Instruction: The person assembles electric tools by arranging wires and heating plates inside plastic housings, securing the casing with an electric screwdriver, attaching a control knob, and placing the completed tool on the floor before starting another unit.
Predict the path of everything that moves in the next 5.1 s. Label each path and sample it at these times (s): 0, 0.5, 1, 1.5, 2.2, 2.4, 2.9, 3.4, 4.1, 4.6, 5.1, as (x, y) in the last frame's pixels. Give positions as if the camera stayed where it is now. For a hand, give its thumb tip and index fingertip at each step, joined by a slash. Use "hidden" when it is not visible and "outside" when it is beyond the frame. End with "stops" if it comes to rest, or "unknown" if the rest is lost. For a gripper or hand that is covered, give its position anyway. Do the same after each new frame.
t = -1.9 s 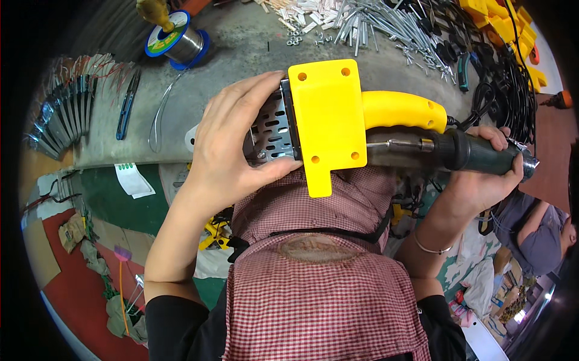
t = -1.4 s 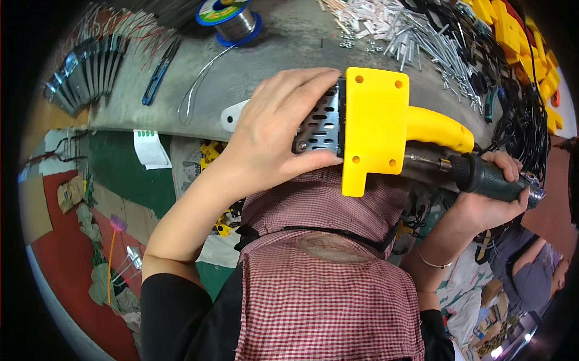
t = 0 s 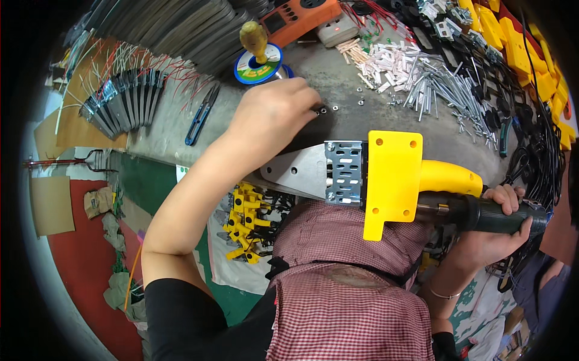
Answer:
dark green electric screwdriver: (490, 215) (490, 210) (490, 210) (490, 212) (491, 218) (508, 207) (500, 166) stops
small steel nut: (323, 110) (323, 110) (323, 110) (323, 110) (323, 110) (323, 110) (323, 110) (334, 126) (351, 149) stops
left hand: (305, 112)/(313, 102) (321, 157)/(320, 155) (340, 205)/(337, 202) (339, 200)/(341, 192) (346, 208)/(346, 200) (345, 206)/(344, 196) (321, 164)/(327, 129) (319, 120)/(317, 116) (340, 153)/(339, 151) (342, 153)/(342, 143) (343, 152)/(344, 143)
right hand: (528, 222)/(523, 192) (528, 219)/(523, 189) (529, 222)/(523, 199) (530, 220)/(523, 197) (531, 223)/(524, 205) (547, 207)/(539, 181) (542, 160)/(526, 136) (540, 162)/(527, 137) (541, 158)/(528, 145) (539, 157)/(523, 140) (538, 155)/(522, 138)

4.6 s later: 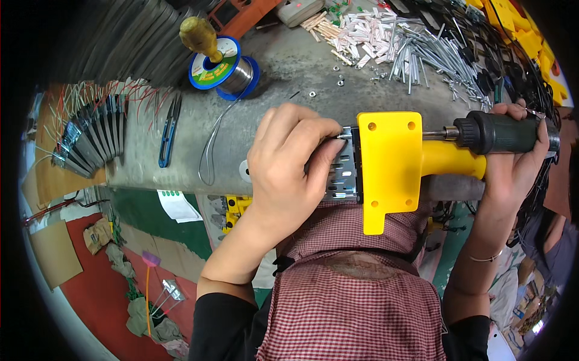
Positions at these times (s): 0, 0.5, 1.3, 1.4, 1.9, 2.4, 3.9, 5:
yellow pipe welding tool with metal plate and cord: (383, 163) (383, 163) (383, 163) (383, 163) (382, 162) (378, 163) (222, 133) (212, 150)
dark green electric screwdriver: (498, 134) (497, 132) (496, 132) (497, 134) (505, 132) (554, 143) (547, 130) (547, 130)
white sheet of green stickers: (179, 206) (179, 206) (179, 206) (179, 206) (179, 206) (179, 206) (179, 206) (191, 192)
left hand: (331, 143)/(330, 132) (332, 142)/(332, 133) (333, 147)/(332, 136) (334, 148)/(333, 137) (325, 148)/(329, 138) (323, 202)/(317, 153) (211, 158)/(199, 142) (180, 195)/(185, 185)
right hand: (541, 123)/(523, 105) (540, 121)/(521, 103) (541, 124)/(524, 112) (542, 125)/(524, 111) (542, 126)/(522, 109) (536, 151)/(548, 140) outside unknown

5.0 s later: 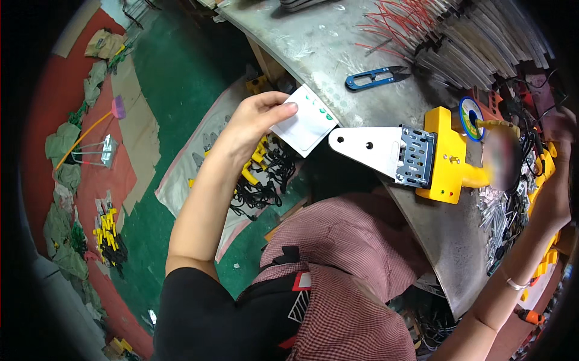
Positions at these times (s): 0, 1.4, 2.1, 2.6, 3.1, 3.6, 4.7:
yellow pipe welding tool with metal plate and cord: (441, 162) (441, 162) (441, 164) (460, 164) (449, 162) (448, 164) (437, 176)
small round green sticker: hidden (335, 127) hidden hidden hidden hidden (438, 188)
black control knob: hidden hidden hidden hidden hidden (460, 236) (413, 141)
left hand: (298, 111)/(295, 105) (308, 116)/(310, 111) (364, 166)/(391, 141) (419, 216)/(447, 187) (418, 205)/(441, 177) (425, 250)/(461, 240) (411, 147)/(412, 118)
right hand: (558, 135)/(557, 111) (343, 101)/(349, 100) (451, 198)/(456, 193) (480, 226)/(482, 221) (511, 195)/(518, 194) (449, 248)/(469, 226) (479, 175)/(462, 170)

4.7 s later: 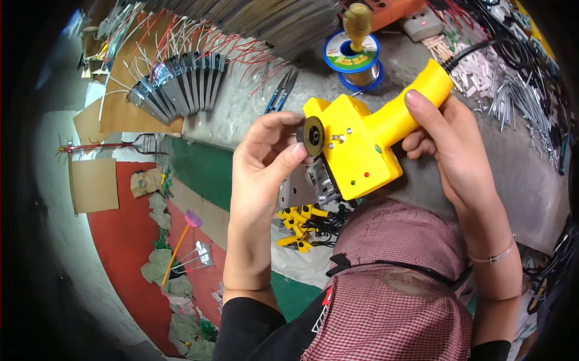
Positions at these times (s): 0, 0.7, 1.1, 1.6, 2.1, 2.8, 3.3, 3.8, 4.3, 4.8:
yellow pipe welding tool with metal plate and cord: (356, 144) (369, 147) (359, 150) (374, 139) (358, 148) (372, 156) (362, 153) (380, 137) (373, 149) (292, 232)
small round green sticker: (377, 149) (382, 154) (378, 149) hidden hidden hidden hidden hidden hidden (297, 233)
black control knob: (311, 136) (341, 145) (338, 142) (354, 129) (362, 145) hidden hidden hidden hidden (275, 230)
left hand: (306, 147)/(297, 120) (328, 159)/(332, 139) (347, 119)/(320, 160) (354, 143)/(345, 114) (359, 164)/(352, 138) (379, 142)/(355, 125) (349, 170)/(359, 153) (412, 146)/(401, 111) (419, 143)/(406, 118) (305, 182)/(283, 132)
right hand: (409, 92)/(404, 101) (408, 103)/(399, 108) (402, 102)/(396, 107) (417, 86)/(408, 99) outside outside outside outside outside outside

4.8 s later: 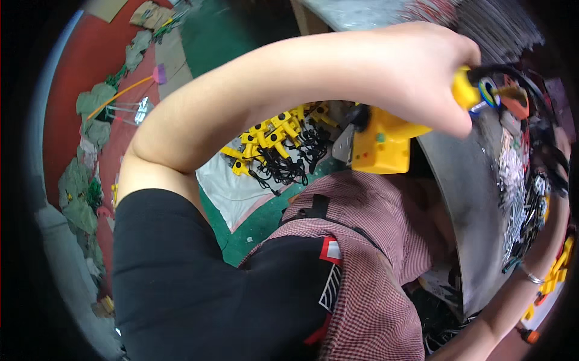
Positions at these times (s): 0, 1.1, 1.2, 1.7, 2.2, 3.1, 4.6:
yellow pipe welding tool with metal plate and cord: (387, 134) (251, 135) (253, 137) (255, 144) (255, 144) hidden hidden
metal heating plate with white wires: hidden hidden hidden hidden hidden outside (481, 237)
left hand: (455, 118)/(455, 79) (255, 147)/(255, 148) (263, 159)/(263, 158) (274, 180)/(276, 178) (292, 162)/(296, 161) outside (460, 248)/(489, 242)
right hand: (532, 115)/(527, 114) (513, 195)/(511, 194) (515, 197)/(513, 196) (519, 200)/(518, 199) (516, 196)/(514, 193) (494, 226)/(489, 228) (494, 271)/(490, 270)

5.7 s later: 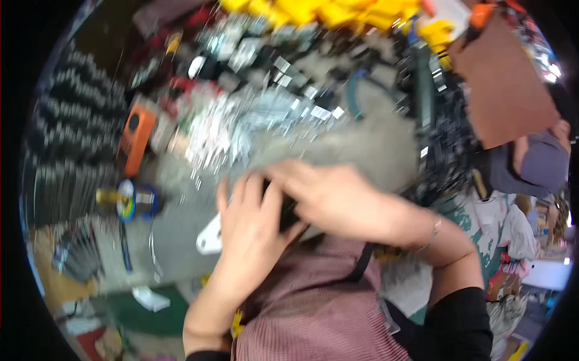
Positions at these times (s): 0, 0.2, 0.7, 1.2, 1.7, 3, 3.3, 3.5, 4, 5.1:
black rectangular spacer frame: (286, 206) (277, 194) (266, 211) (268, 209) hidden hidden hidden hidden hidden (366, 276)
yellow plastic housing shell: (436, 34) (436, 34) (436, 34) (422, 35) outside outside (184, 313) (199, 337) (495, 337) (433, 337)
left hand: (286, 234)/(265, 191) (286, 218)/(277, 178) (281, 233)/(262, 195) (292, 240)/(267, 183) (269, 265)/(257, 151) (211, 329)/(148, 313) (237, 331)/(172, 318) (259, 320)/(225, 294) (373, 323)/(376, 270) (362, 329)/(389, 299)
right hand: (291, 210)/(267, 176) (294, 199)/(287, 173) (324, 183)/(323, 180) (422, 33)/(424, 22) (441, 40)/(461, 27) unknown

